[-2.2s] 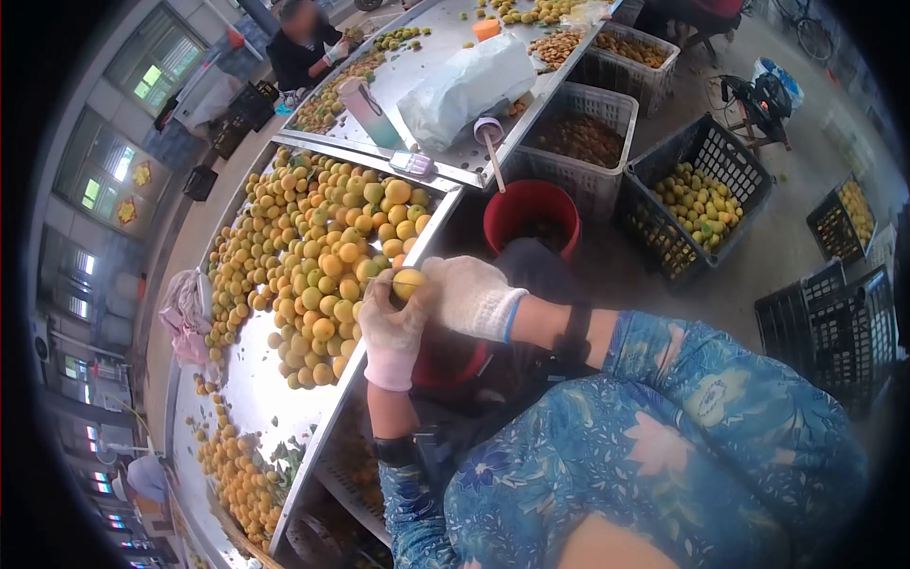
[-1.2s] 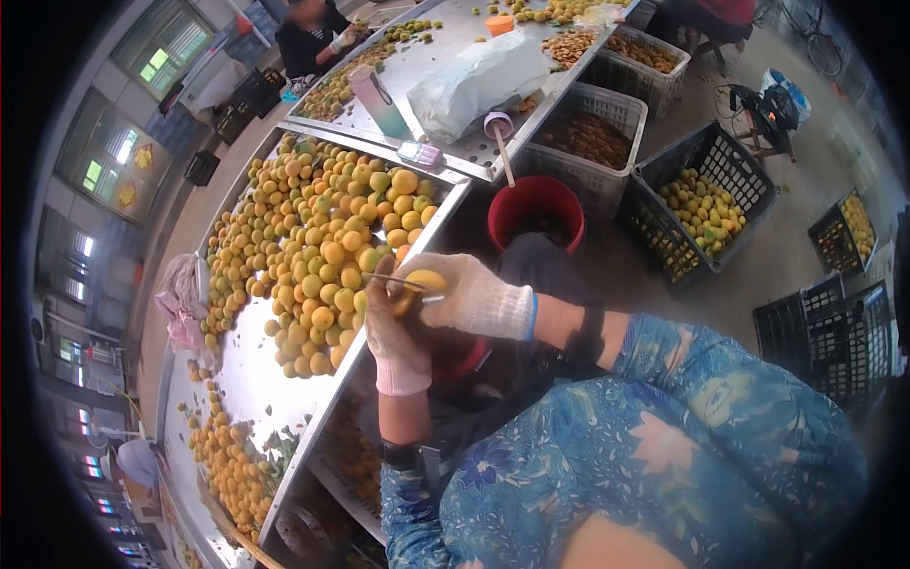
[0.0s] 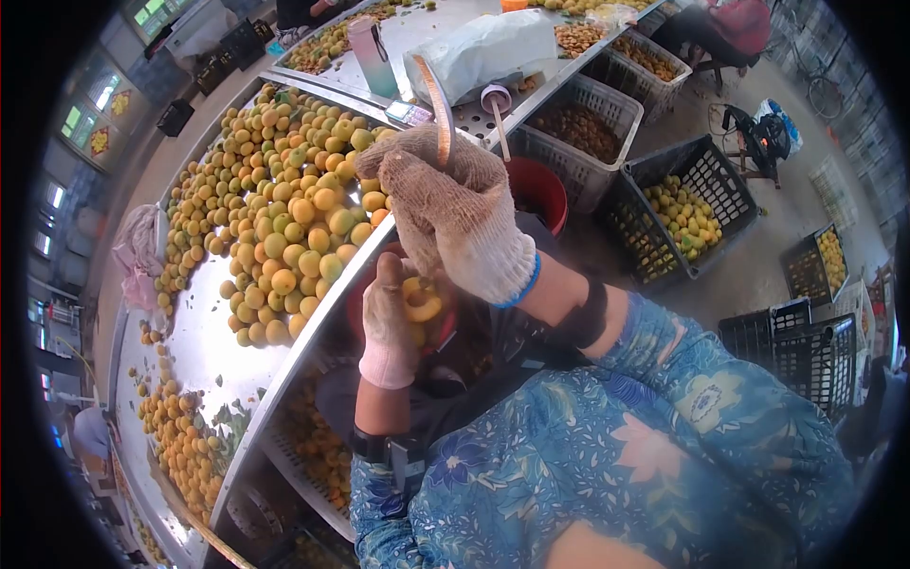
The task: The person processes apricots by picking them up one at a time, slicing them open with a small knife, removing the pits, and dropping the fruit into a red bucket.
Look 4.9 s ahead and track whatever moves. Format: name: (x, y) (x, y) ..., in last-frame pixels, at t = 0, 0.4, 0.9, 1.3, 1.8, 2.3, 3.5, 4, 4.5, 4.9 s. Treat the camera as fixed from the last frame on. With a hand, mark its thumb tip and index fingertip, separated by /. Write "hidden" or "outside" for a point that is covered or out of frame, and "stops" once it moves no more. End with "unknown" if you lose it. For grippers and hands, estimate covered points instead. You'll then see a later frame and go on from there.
small curved knife with red handle: (444, 164) (414, 186) (434, 222) (449, 229) (467, 223) (443, 245) (375, 252) (370, 244) (292, 200) (304, 209)
yellow apricot: (419, 299) (429, 308) (408, 297) (356, 306) hidden hidden hidden hidden hidden hidden
large yellow-orange apricot: hidden hidden hidden hidden hidden (268, 269) (356, 282) (340, 266) (257, 231) (276, 214)
left hand: (379, 252)/(424, 262) (444, 283)/(425, 255) (375, 251)/(404, 255) (355, 271)/(342, 272) (264, 343)/(263, 346) (274, 280)/(269, 268) (326, 276)/(351, 240) (306, 248)/(332, 235) (232, 240)/(254, 212) (258, 219)/(275, 202)
right hand: (395, 159)/(373, 154) (373, 191)/(356, 194) (431, 149)/(423, 161) (450, 159)/(442, 167) (459, 170)/(464, 181) (425, 203)/(431, 228) (389, 279)/(381, 210) (368, 279)/(356, 243) (282, 213)/(286, 204) (299, 218)/(310, 216)

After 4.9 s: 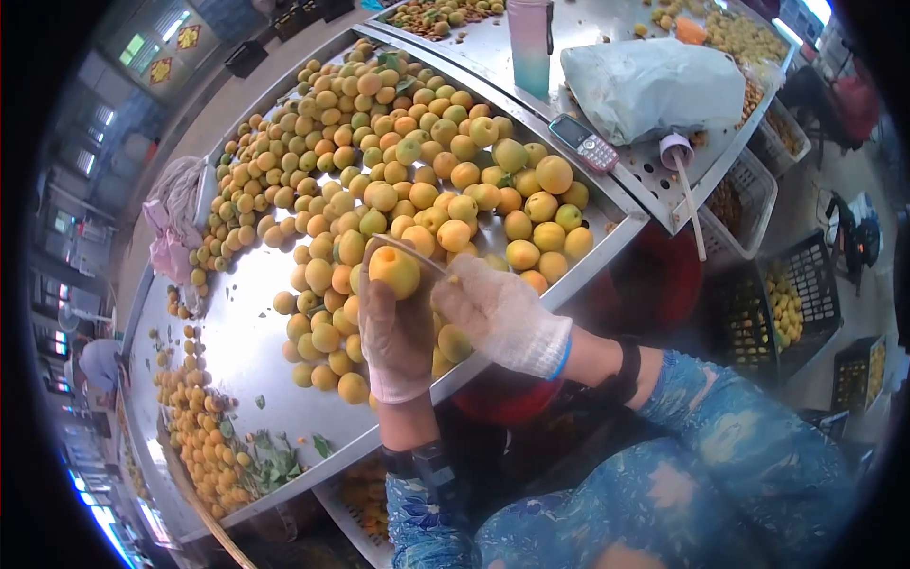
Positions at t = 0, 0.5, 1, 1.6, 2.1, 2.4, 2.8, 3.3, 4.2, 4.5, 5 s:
small curved knife with red handle: (445, 275) (440, 292) (429, 309) (421, 312) (415, 318) (422, 313) (442, 314) (439, 320) (464, 319) (535, 226) (539, 219)
large yellow-orange apricot: (394, 270) (391, 277) (385, 293) (378, 293) (375, 302) (394, 299) (417, 301) (421, 311) (388, 311) (451, 316) (489, 329)
left hand: (367, 283)/(389, 241) (378, 294)/(385, 249) (381, 306)/(380, 264) (348, 294)/(389, 271) (370, 301)/(377, 280) (390, 288)/(393, 286) (443, 301)/(418, 287) (401, 296)/(414, 285) (356, 296)/(387, 278) (404, 285)/(451, 279) (483, 275)/(469, 262)
right hand: (439, 293)/(450, 284) (437, 310)/(450, 299) (422, 325)/(438, 308) (418, 326)/(433, 312) (414, 331)/(428, 314) (424, 329)/(438, 311) (443, 323)/(447, 302) (450, 335)/(447, 309) (434, 338)/(438, 340) (513, 171)/(506, 202) (504, 236)/(498, 229)

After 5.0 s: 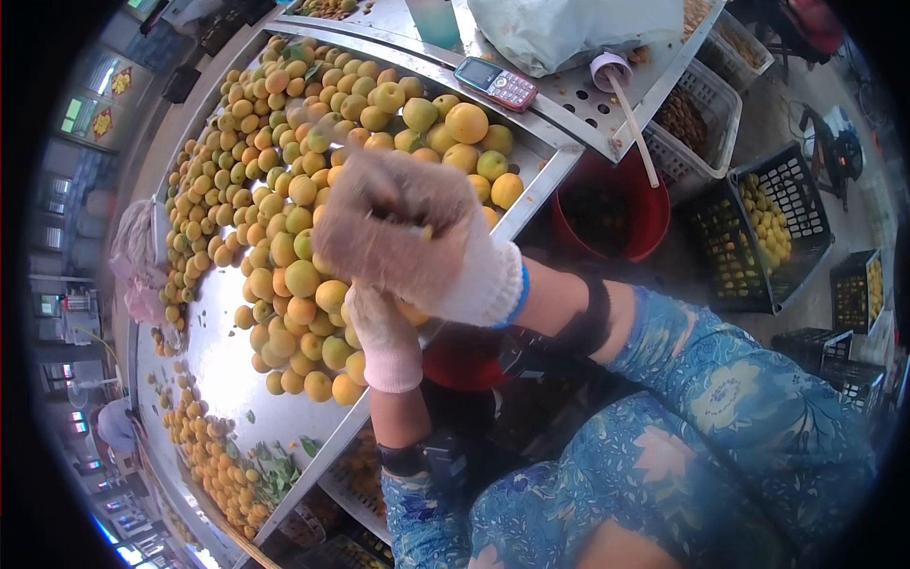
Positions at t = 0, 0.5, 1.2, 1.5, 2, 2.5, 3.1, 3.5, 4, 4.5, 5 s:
small curved knife with red handle: (377, 192) (419, 189) (409, 193) (413, 184) (440, 146) (433, 146) (385, 212) (361, 244) (345, 282) (361, 294) (358, 291)
large yellow-orange apricot: (409, 309) (396, 303) (318, 280) (344, 274) (301, 413) hidden hidden hidden hidden hidden hidden
greenish-yellow apricot: hidden hidden hidden hidden hidden (310, 312) (339, 245) (347, 270) (328, 302) (341, 306) (308, 289)
left hand: (383, 255)/(381, 240) (400, 265)/(388, 261) (329, 256)/(324, 251) (370, 259)/(337, 245) (314, 420)/(294, 415) (331, 321)/(302, 303) (324, 265)/(336, 226) (314, 270)/(340, 235) (318, 297)/(322, 280) (301, 295)/(337, 270) (274, 300)/(311, 262)
right hand: (330, 227)/(335, 217) (405, 104)/(395, 152) (358, 182)/(382, 194) (364, 196)/(387, 198) (395, 158)/(413, 152) (413, 141)/(401, 135) (387, 237)/(366, 189) (369, 267)/(356, 205) (358, 307)/(343, 236) (378, 325)/(360, 278) (357, 313)/(360, 245)

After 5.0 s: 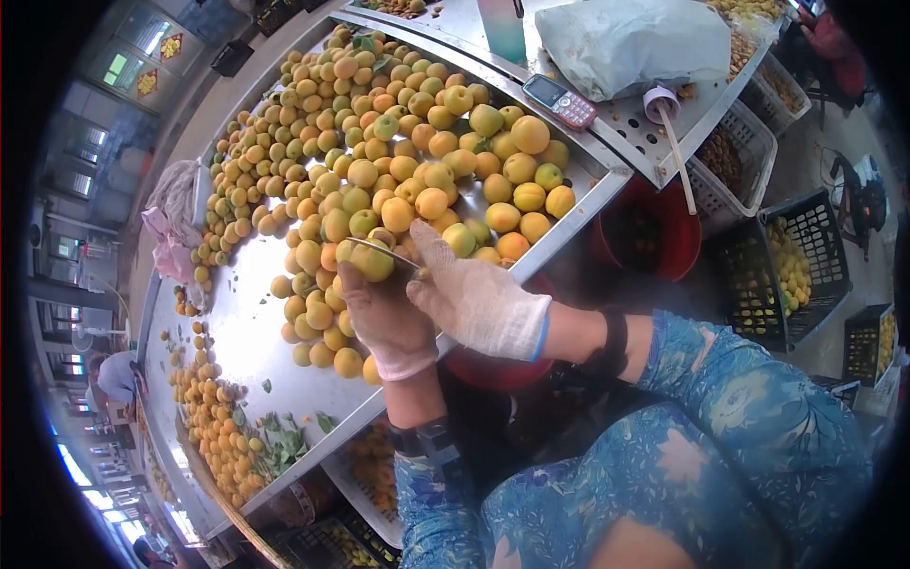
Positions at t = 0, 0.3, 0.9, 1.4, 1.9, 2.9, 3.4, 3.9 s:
small curved knife with red handle: (419, 269) (418, 271) (409, 284) (406, 292) (417, 279) (452, 249) (521, 174) (553, 166)
greenish-yellow apricot: (373, 259) (375, 263) (364, 263) (369, 274) (391, 268) (413, 274) (423, 280) (492, 288)
left hand: (337, 264)/(379, 235) (334, 273)/(387, 238) (343, 268)/(376, 240) (343, 269)/(349, 249) (420, 266)/(398, 254) (423, 279)/(413, 248) (377, 246)/(438, 252) (486, 252)/(487, 237)
right hand: (417, 289)/(426, 228) (414, 291)/(424, 230) (416, 295)/(420, 229) (416, 305)/(417, 240) (426, 290)/(422, 247) (456, 291)/(449, 286) (481, 147)/(468, 173) (499, 162)/(482, 170)

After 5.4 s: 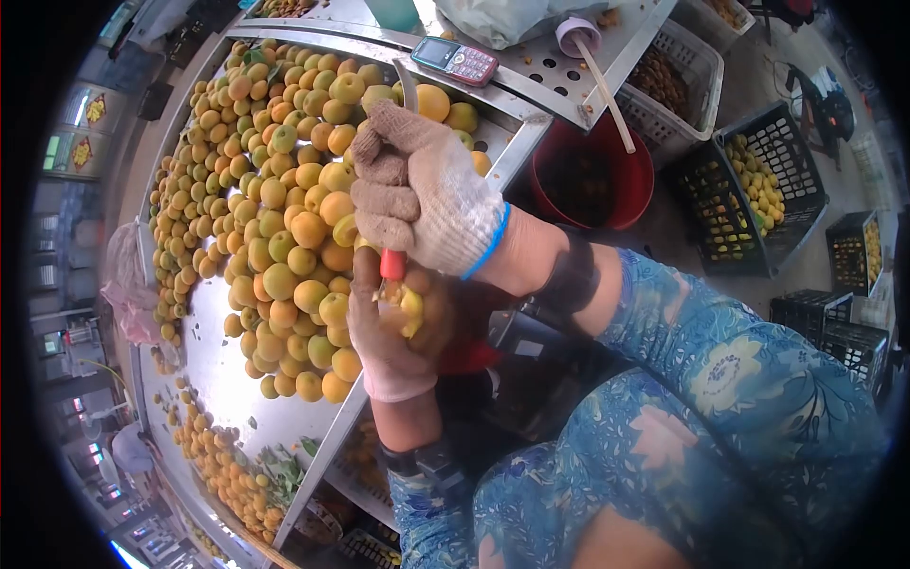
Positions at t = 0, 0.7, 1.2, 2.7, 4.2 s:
small curved knife with red handle: (398, 199) (462, 110) (494, 93) (373, 178) (340, 312)
greenish-yellow apricot: (402, 309) (300, 300) (329, 238) hidden hidden
orange apricot: hidden hidden hidden (316, 243) (292, 326)
left hand: (378, 254)/(397, 240) (324, 267)/(305, 264) (351, 227)/(327, 229) (286, 236)/(315, 210) (303, 300)/(294, 292)
right hand: (378, 107)/(374, 153) (454, 24)/(446, 52) (478, 24)/(474, 48) (369, 202)/(342, 173) (360, 349)/(358, 342)

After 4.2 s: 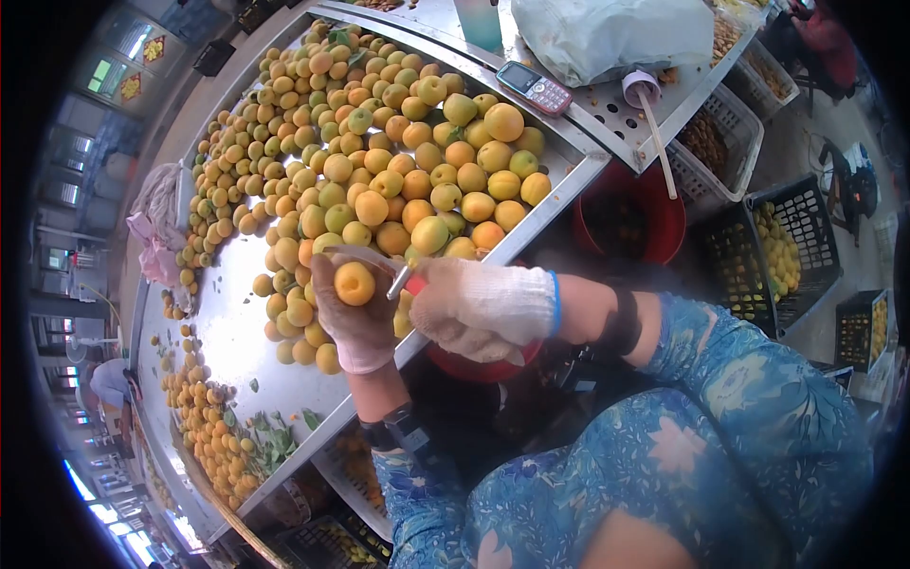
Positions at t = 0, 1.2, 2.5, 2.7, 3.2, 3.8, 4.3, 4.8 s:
small curved knife with red handle: (407, 279) (392, 278) (425, 270) (420, 264) (428, 255) (434, 220) (428, 235) (431, 235)
orange apricot: (354, 283) (344, 260) (399, 265) (395, 262) (384, 260) (390, 248) stops
left hand: (373, 261)/(362, 254) (320, 263)/(342, 235) (416, 266)/(396, 253) (403, 264)/(392, 251) (363, 268)/(368, 239) (388, 264)/(382, 234) (372, 254)/(380, 235) (359, 249)/(392, 225)
right hand: (420, 316)/(415, 311) (386, 292)/(389, 231) (417, 275)/(424, 271) (407, 281)/(410, 281) (412, 287)/(423, 290) (403, 240)/(404, 234) (397, 253)/(397, 233) (389, 250)/(405, 237)

